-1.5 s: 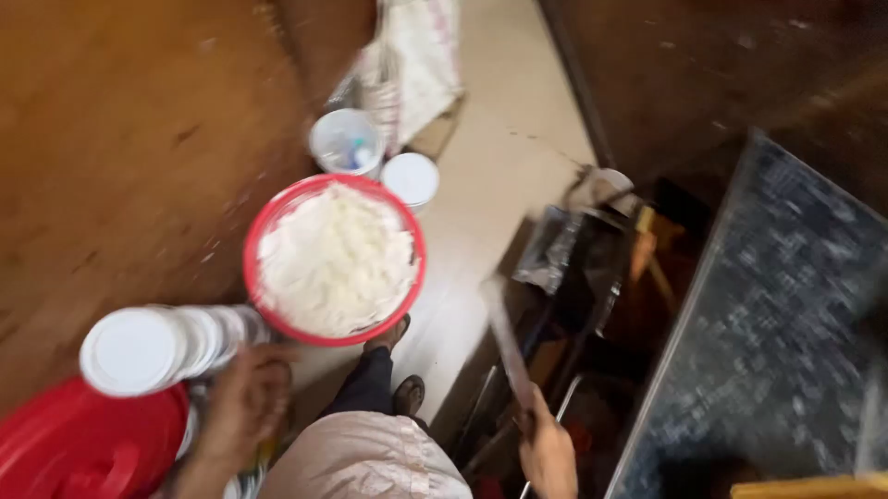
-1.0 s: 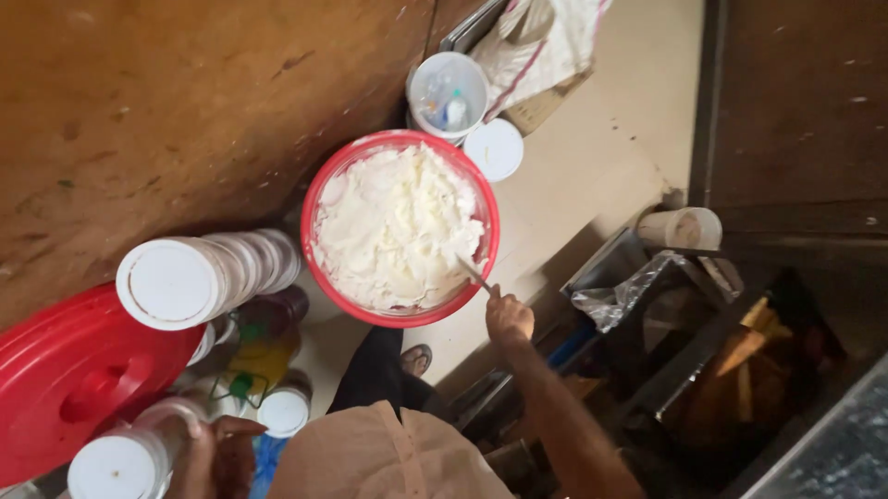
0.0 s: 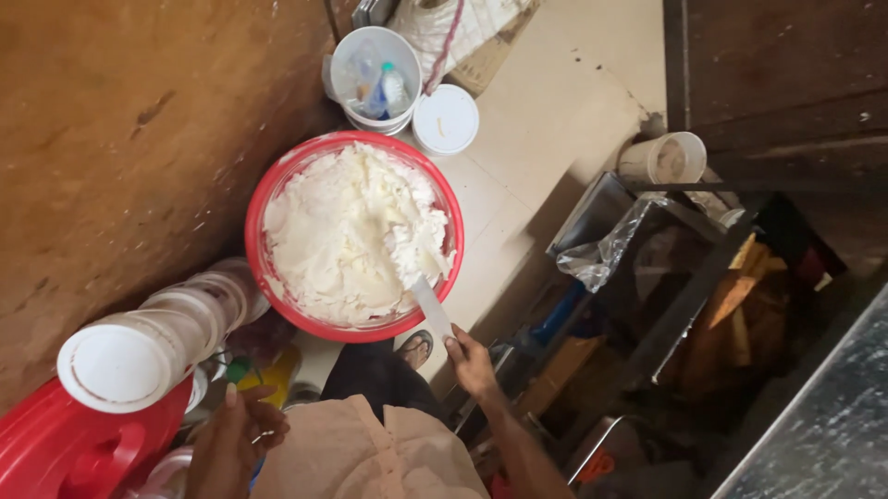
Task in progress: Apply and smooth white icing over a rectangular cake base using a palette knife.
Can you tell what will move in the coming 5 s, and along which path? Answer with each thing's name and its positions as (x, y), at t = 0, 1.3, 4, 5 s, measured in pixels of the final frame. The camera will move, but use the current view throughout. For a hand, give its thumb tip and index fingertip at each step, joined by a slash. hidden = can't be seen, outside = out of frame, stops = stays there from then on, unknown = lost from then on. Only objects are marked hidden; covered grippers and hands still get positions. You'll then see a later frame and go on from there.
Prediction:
steel palette knife: (431, 306) outside outside outside
left hand: (229, 391)/(268, 390) (635, 377)/(627, 394) outside outside
right hand: (447, 341)/(449, 326) outside outside outside

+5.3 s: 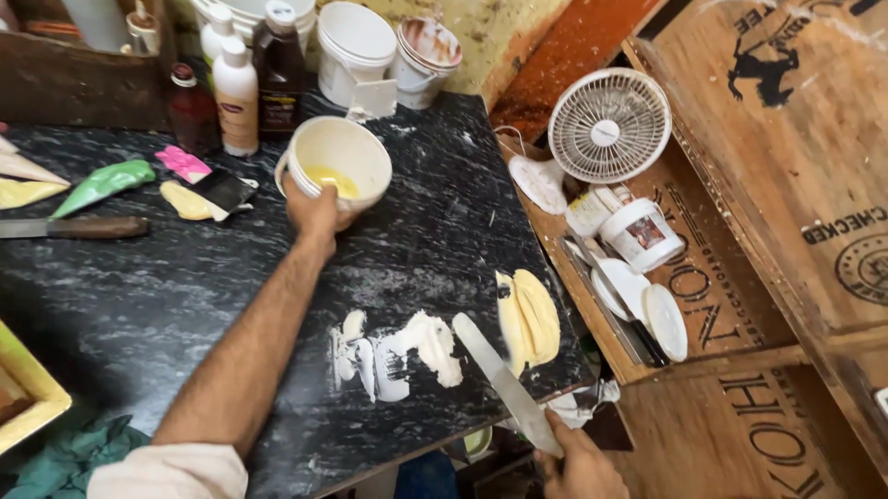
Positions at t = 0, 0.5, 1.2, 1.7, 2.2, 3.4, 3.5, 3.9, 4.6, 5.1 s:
steel palette knife: (511, 390) (496, 401) (445, 369) (442, 378) (432, 379) (451, 395) (461, 384) (408, 422) (442, 377) (496, 410)
green cloth: (76, 457) (76, 457) (96, 490) (87, 489) (79, 493) (70, 492) (80, 490) stops
left hand: (334, 191)/(299, 166) (237, 330)/(211, 297) (148, 496)/(112, 459) (132, 486)/(103, 466) (125, 485)/(93, 468) (118, 485)/(82, 475) (122, 487)/(86, 476) (123, 485)/(86, 474) (124, 486)/(91, 474) (120, 486)/(90, 481)
right hand: (543, 457)/(553, 409) (519, 477)/(525, 436) (439, 432)/(451, 397) (440, 431)/(446, 395) (432, 420)/(434, 394) (452, 448)/(447, 413) (456, 430)/(456, 400) (433, 481)/(415, 438) (436, 422)/(437, 393) (490, 459)/(493, 430)

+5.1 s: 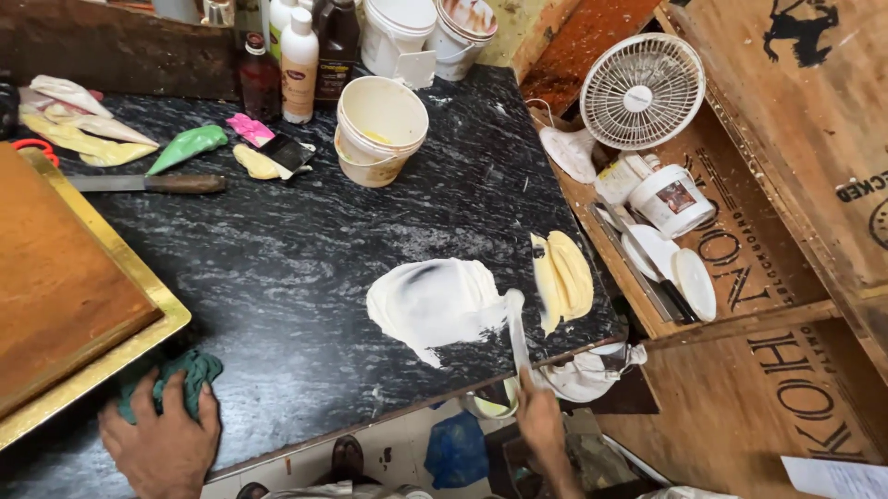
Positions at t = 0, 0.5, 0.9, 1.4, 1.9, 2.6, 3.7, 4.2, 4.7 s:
steel palette knife: (520, 347) (503, 320) (471, 342) (463, 350) (431, 357) (524, 327) (496, 313) (502, 324) (488, 340)
right hand: (515, 389)/(517, 365) (498, 366)/(496, 339) (478, 379)/(471, 348) (481, 397)/(466, 364) (448, 402)/(429, 362) (516, 365)/(521, 345) (488, 354)/(486, 331) (495, 364)/(492, 337) (488, 378)/(490, 357)

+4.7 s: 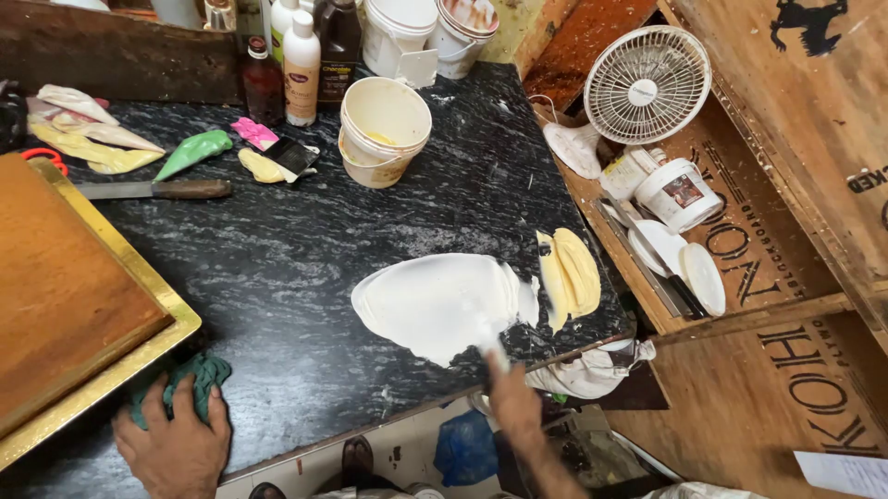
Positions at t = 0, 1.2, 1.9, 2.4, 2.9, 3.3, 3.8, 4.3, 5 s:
steel palette knife: (488, 338) (558, 335) (490, 328) (501, 353) (474, 361) (390, 367) (368, 362) (489, 364) (428, 361)
green cloth: (186, 387) (177, 398) (190, 384) (191, 396) (185, 398) (175, 402) (183, 398) (193, 398) (194, 395)
left hand: (214, 392)/(188, 387) (192, 420)/(173, 413) (214, 395)/(191, 393) (219, 401)/(193, 389) (213, 399)/(188, 387) (206, 402)/(178, 392) (212, 402)/(187, 391) (222, 399)/(196, 388) (222, 398)/(198, 391)
right hand: (489, 376)/(491, 355) (563, 359)/(566, 336) (490, 392)/(486, 350) (501, 398)/(492, 365) (485, 415)/(473, 379) (414, 408)/(414, 393) (392, 414)/(390, 392) (496, 385)/(489, 378) (459, 408)/(451, 378)

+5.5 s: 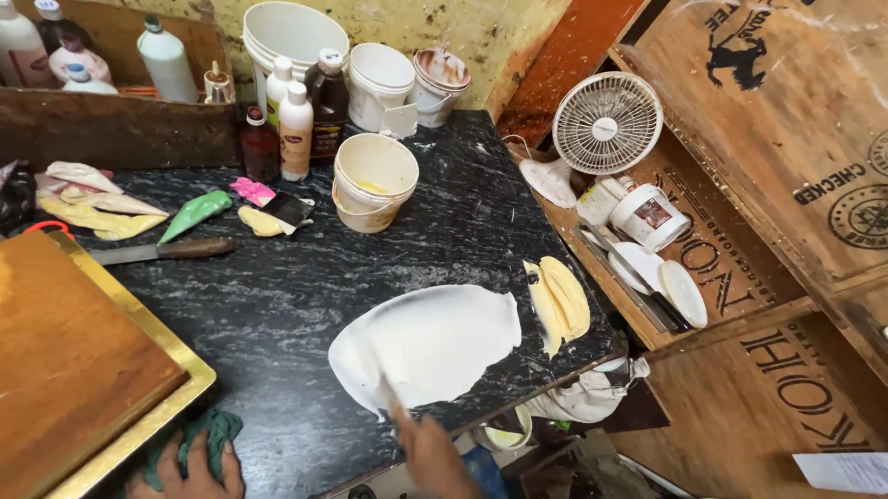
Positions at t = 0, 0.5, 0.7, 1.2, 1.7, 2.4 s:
steel palette knife: (384, 388) (379, 386) (442, 402) (417, 408) (521, 366) (355, 380)
green cloth: (198, 441) (193, 450) (194, 448) (193, 447) (196, 447) (178, 456)
left hand: (226, 448)/(202, 440) (222, 449)/(198, 444) (222, 449)/(198, 443) (220, 449)/(198, 444) (219, 449)/(197, 449) (207, 454)/(182, 442)
right hand: (421, 434)/(410, 418) (406, 429)/(409, 419) (455, 437)/(476, 425) (452, 466)/(440, 433) (525, 404)/(533, 382) (369, 429)/(375, 391)

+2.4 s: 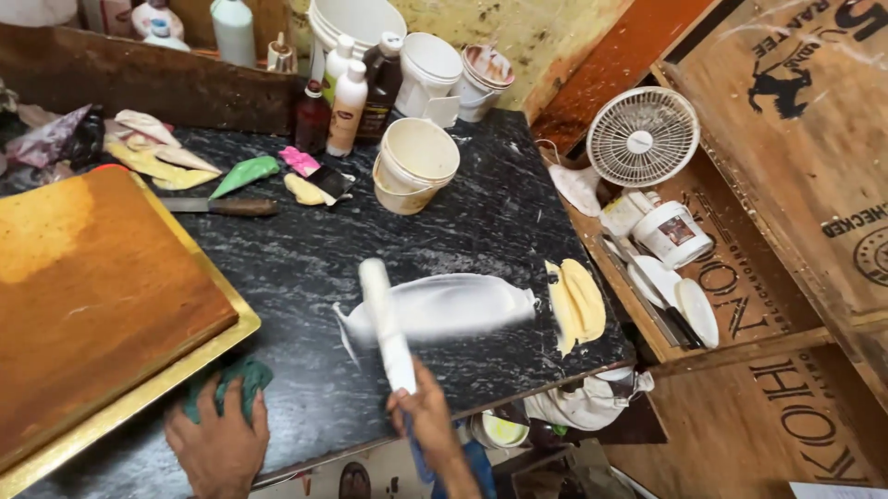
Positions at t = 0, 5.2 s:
steel palette knife: (393, 347) (450, 374)
right hand: (402, 393)/(409, 360) (468, 425)/(457, 388)

